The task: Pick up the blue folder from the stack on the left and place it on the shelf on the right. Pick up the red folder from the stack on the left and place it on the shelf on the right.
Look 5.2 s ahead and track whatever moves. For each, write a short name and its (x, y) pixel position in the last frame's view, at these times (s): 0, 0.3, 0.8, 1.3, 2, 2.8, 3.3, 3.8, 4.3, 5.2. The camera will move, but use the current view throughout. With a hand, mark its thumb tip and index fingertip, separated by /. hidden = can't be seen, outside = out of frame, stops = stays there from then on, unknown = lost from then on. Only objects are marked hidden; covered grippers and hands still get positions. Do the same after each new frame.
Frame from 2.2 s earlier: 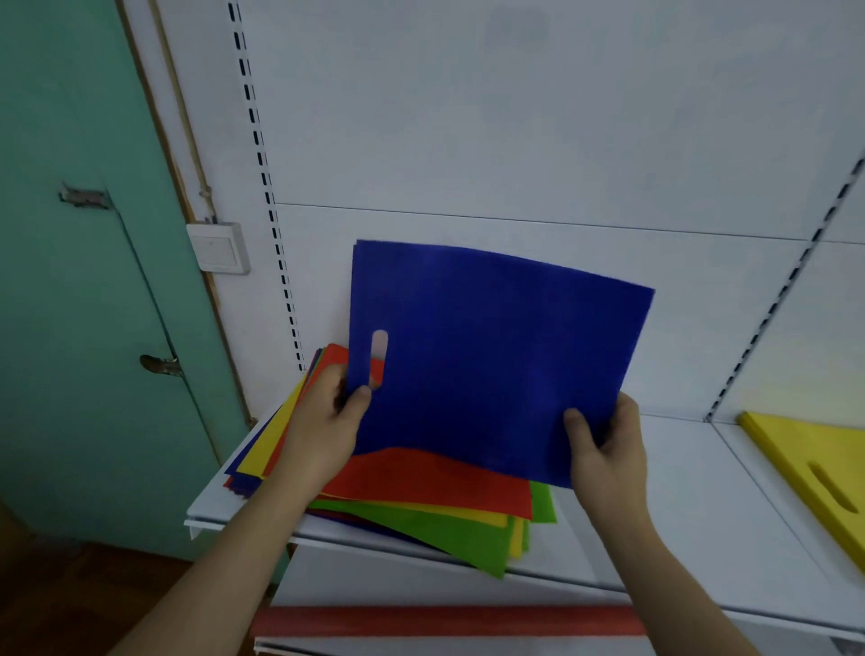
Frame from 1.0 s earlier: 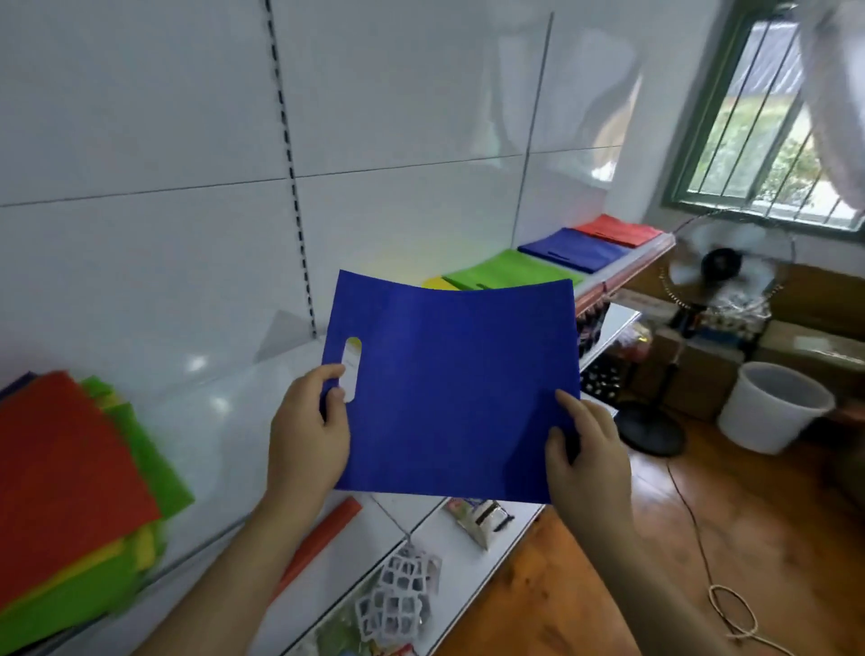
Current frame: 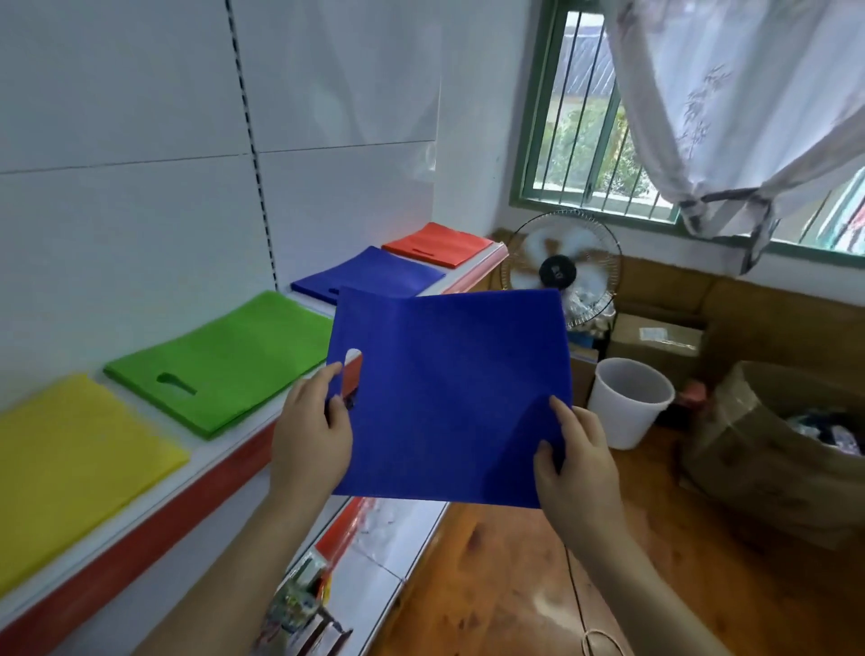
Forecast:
blue folder: (450, 398) (476, 344) (467, 303) (394, 292) (360, 304) (351, 289) stops
left hand: (333, 398)/(336, 366) (384, 338)/(386, 311) (412, 303)/(404, 280) (356, 295)/(344, 285) (345, 312)/(332, 319) (362, 304)/(328, 309) (316, 454)/(251, 490) outside unknown
right hand: (545, 445)/(555, 403) (553, 379)/(566, 337) (535, 310)/(541, 278) (457, 275)/(449, 260) (408, 282)/(409, 277) (399, 290)/(380, 280) (349, 391)/(311, 375) outside/(20, 650) outside unknown

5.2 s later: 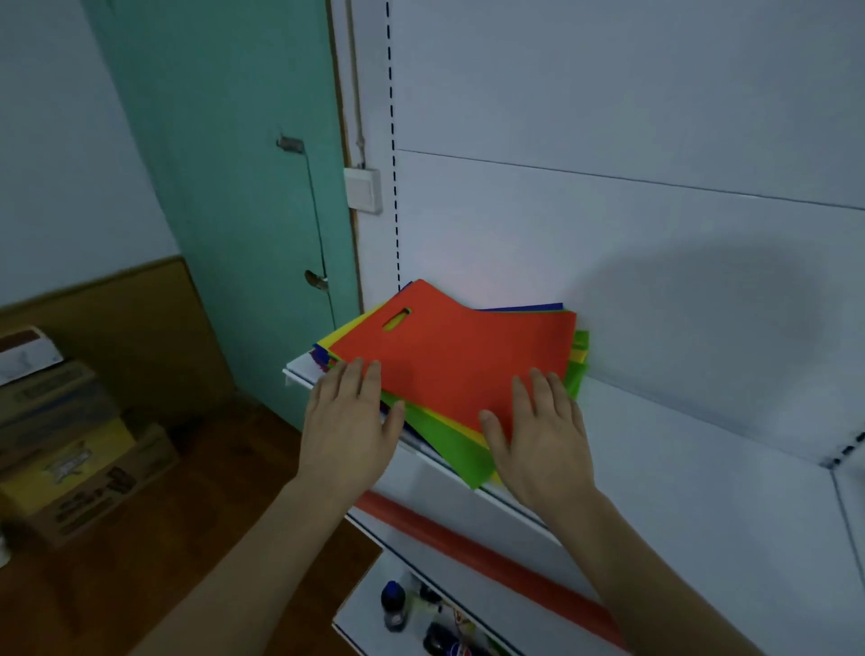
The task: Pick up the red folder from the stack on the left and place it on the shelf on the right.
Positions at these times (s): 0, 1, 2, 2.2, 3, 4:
red folder: (457, 354) (474, 357) (493, 351) (513, 301) (572, 374) hidden
left hand: (402, 404)/(374, 368) (406, 376)/(425, 344) (411, 314)/(425, 304) (404, 299)/(414, 282) (472, 329)/(475, 296) unknown
right hand: (488, 417)/(522, 392) (483, 393)/(522, 387) (574, 417)/(572, 423) (592, 387)/(616, 373) (693, 514)/(693, 477) unknown

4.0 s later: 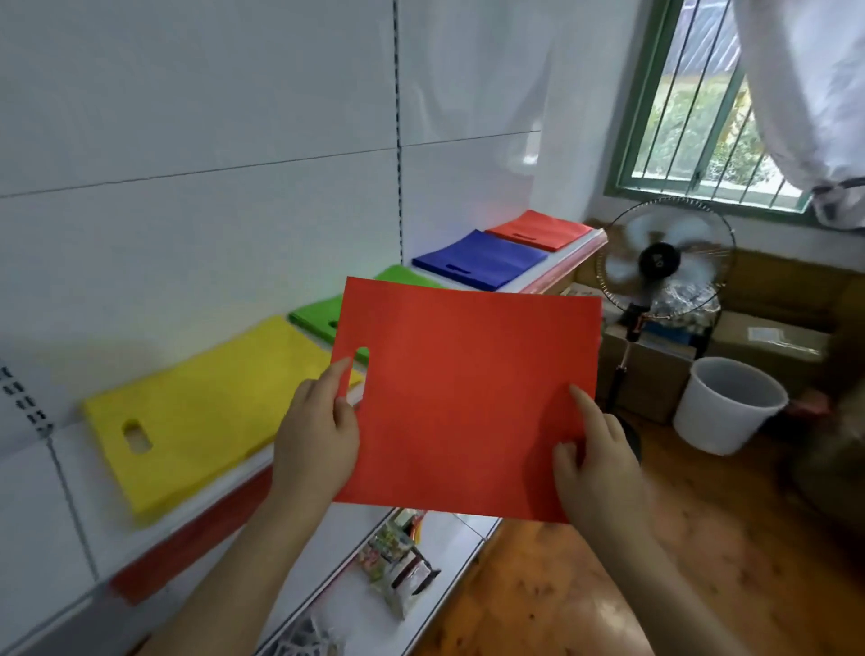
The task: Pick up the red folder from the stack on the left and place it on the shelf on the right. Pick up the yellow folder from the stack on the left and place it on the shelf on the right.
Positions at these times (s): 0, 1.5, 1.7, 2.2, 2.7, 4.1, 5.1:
red folder: (466, 399) (639, 246) (619, 230) (573, 217) (559, 221) (580, 212) hidden
left hand: (338, 401)/(346, 360) (575, 244)/(577, 229) (561, 234)/(559, 222) (527, 231)/(521, 225) (518, 243)/(513, 248) (530, 284)/(503, 287) (381, 532)/(322, 607)
right hand: (569, 448)/(575, 392) (687, 270)/(693, 248) (666, 248)/(670, 226) (602, 221)/(595, 212) (565, 226)/(558, 221) (544, 268)/(518, 260) (360, 463)/(301, 457)

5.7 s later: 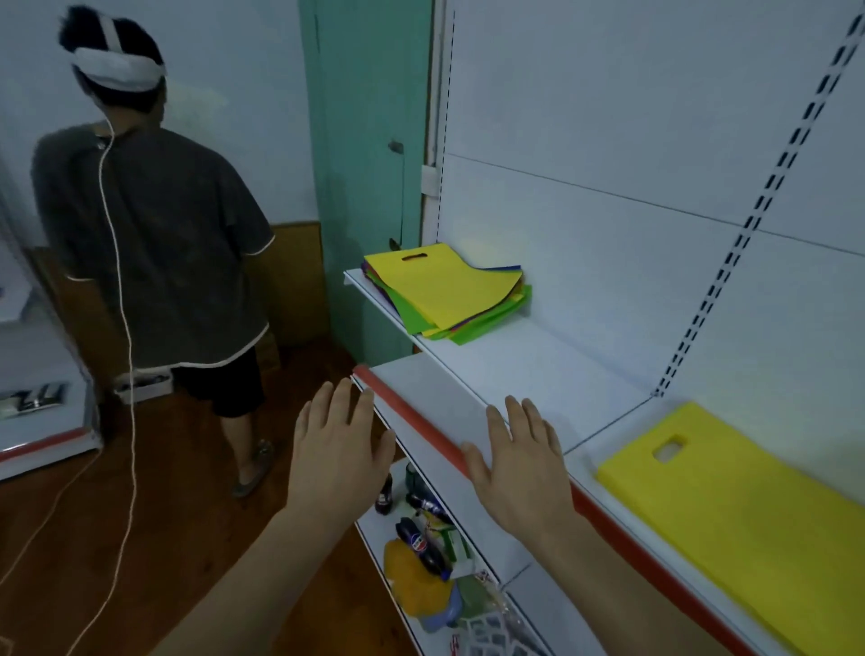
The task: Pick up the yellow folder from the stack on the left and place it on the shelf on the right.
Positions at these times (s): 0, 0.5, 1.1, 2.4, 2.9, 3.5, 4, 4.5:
yellow folder: (443, 283) (443, 283) (438, 289) (462, 305) (467, 311) (501, 269) (523, 297) (566, 452)
left hand: (391, 428)/(368, 390) (384, 330)/(371, 312) (408, 281)/(400, 268) (415, 265)/(416, 260) (413, 253)/(427, 236) (417, 242)/(423, 238) (439, 238)/(443, 228) (479, 329)/(495, 319)
right hand: (470, 443)/(495, 414) (439, 340)/(463, 332) (448, 298)/(475, 296) (468, 314)/(489, 326) (487, 331)/(503, 336) (490, 301)/(486, 308) (495, 323)/(503, 301) (467, 494)/(509, 479)

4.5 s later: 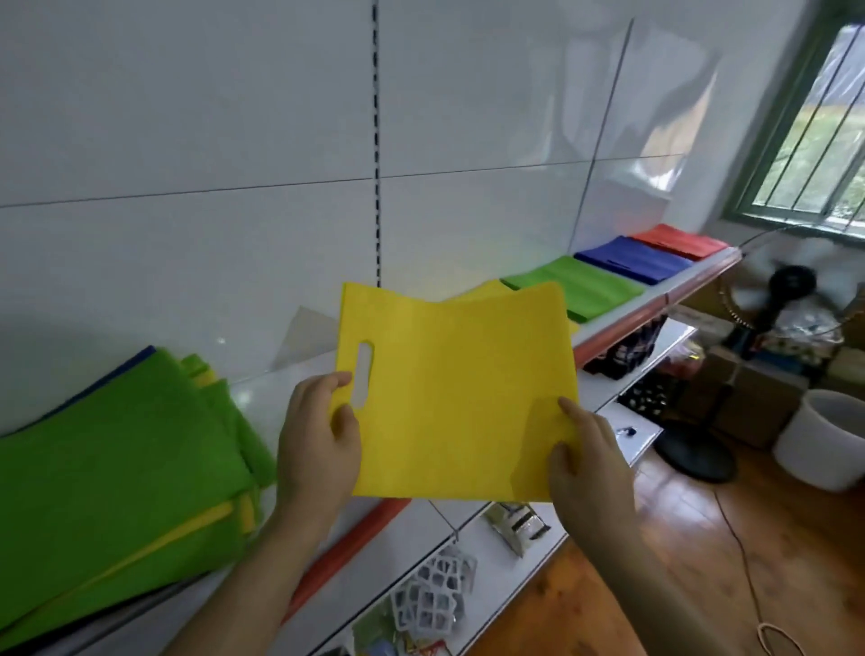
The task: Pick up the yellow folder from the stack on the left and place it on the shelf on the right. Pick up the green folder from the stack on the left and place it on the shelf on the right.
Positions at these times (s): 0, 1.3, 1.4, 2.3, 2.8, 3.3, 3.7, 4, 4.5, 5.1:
yellow folder: (457, 395) (467, 344) (458, 350) (441, 354) (441, 328) stops
green folder: (115, 480) (115, 480) (115, 480) (115, 480) (115, 480) (115, 480) (115, 480) (82, 489) (120, 467) (141, 459)
left hand: (341, 410)/(346, 381) (457, 355)/(436, 342) (457, 355)/(432, 346) (478, 341)/(440, 349) (445, 390)/(396, 391) (313, 555)/(234, 571) (117, 610)/(28, 637) outside outside (55, 515)/outside
right hand: (566, 449)/(563, 406) (568, 329)/(556, 309) (558, 332)/(546, 314) (532, 328)/(529, 320) (498, 361)/(482, 344) (404, 482)/(387, 446) (261, 500)/(264, 462) (181, 494)/(197, 457) (153, 503)/(188, 461) (167, 489)/(195, 467)

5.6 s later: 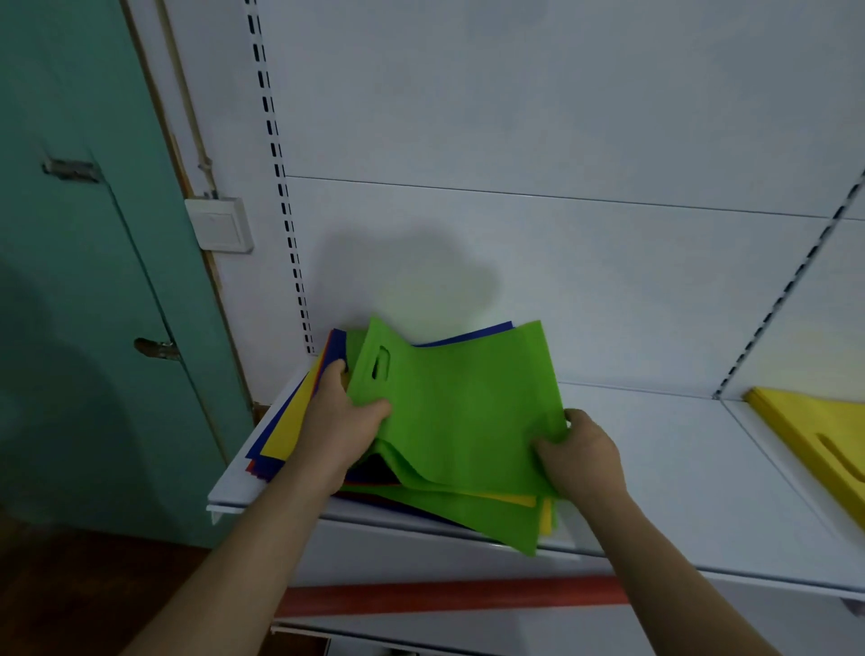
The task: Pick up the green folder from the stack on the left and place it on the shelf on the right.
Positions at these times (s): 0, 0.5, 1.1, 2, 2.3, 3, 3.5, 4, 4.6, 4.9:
green folder: (462, 408) (484, 353) (498, 344) outside outside outside outside outside outside outside
left hand: (386, 408)/(363, 371) (379, 395)/(356, 314) (375, 362)/(389, 348) (819, 501)/(832, 465) outside outside outside outside outside outside
right hand: (543, 449)/(553, 436) (585, 410)/(587, 407) (606, 413)/(616, 401) outside outside outside outside outside outside outside

